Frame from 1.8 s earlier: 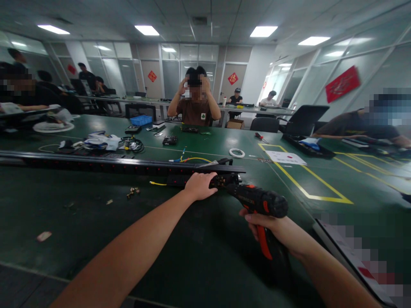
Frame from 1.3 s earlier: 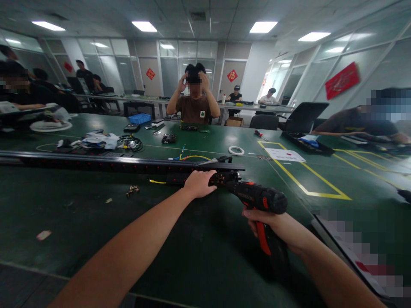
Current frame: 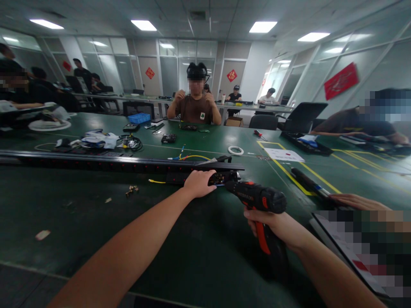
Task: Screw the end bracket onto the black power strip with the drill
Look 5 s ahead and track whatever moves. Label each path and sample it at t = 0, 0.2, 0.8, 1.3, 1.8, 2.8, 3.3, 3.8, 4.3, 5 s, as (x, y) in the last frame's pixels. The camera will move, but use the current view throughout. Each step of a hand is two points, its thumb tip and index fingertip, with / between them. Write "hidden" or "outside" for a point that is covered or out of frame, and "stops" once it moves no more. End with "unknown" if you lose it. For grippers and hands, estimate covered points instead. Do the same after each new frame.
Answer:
right hand: (243, 213)/(249, 220) (243, 212)/(250, 220) (243, 211)/(243, 212) (243, 212)/(245, 214) (244, 213)/(249, 220) (243, 212)/(244, 213) (243, 211)/(245, 213) (244, 212)/(248, 219) stops

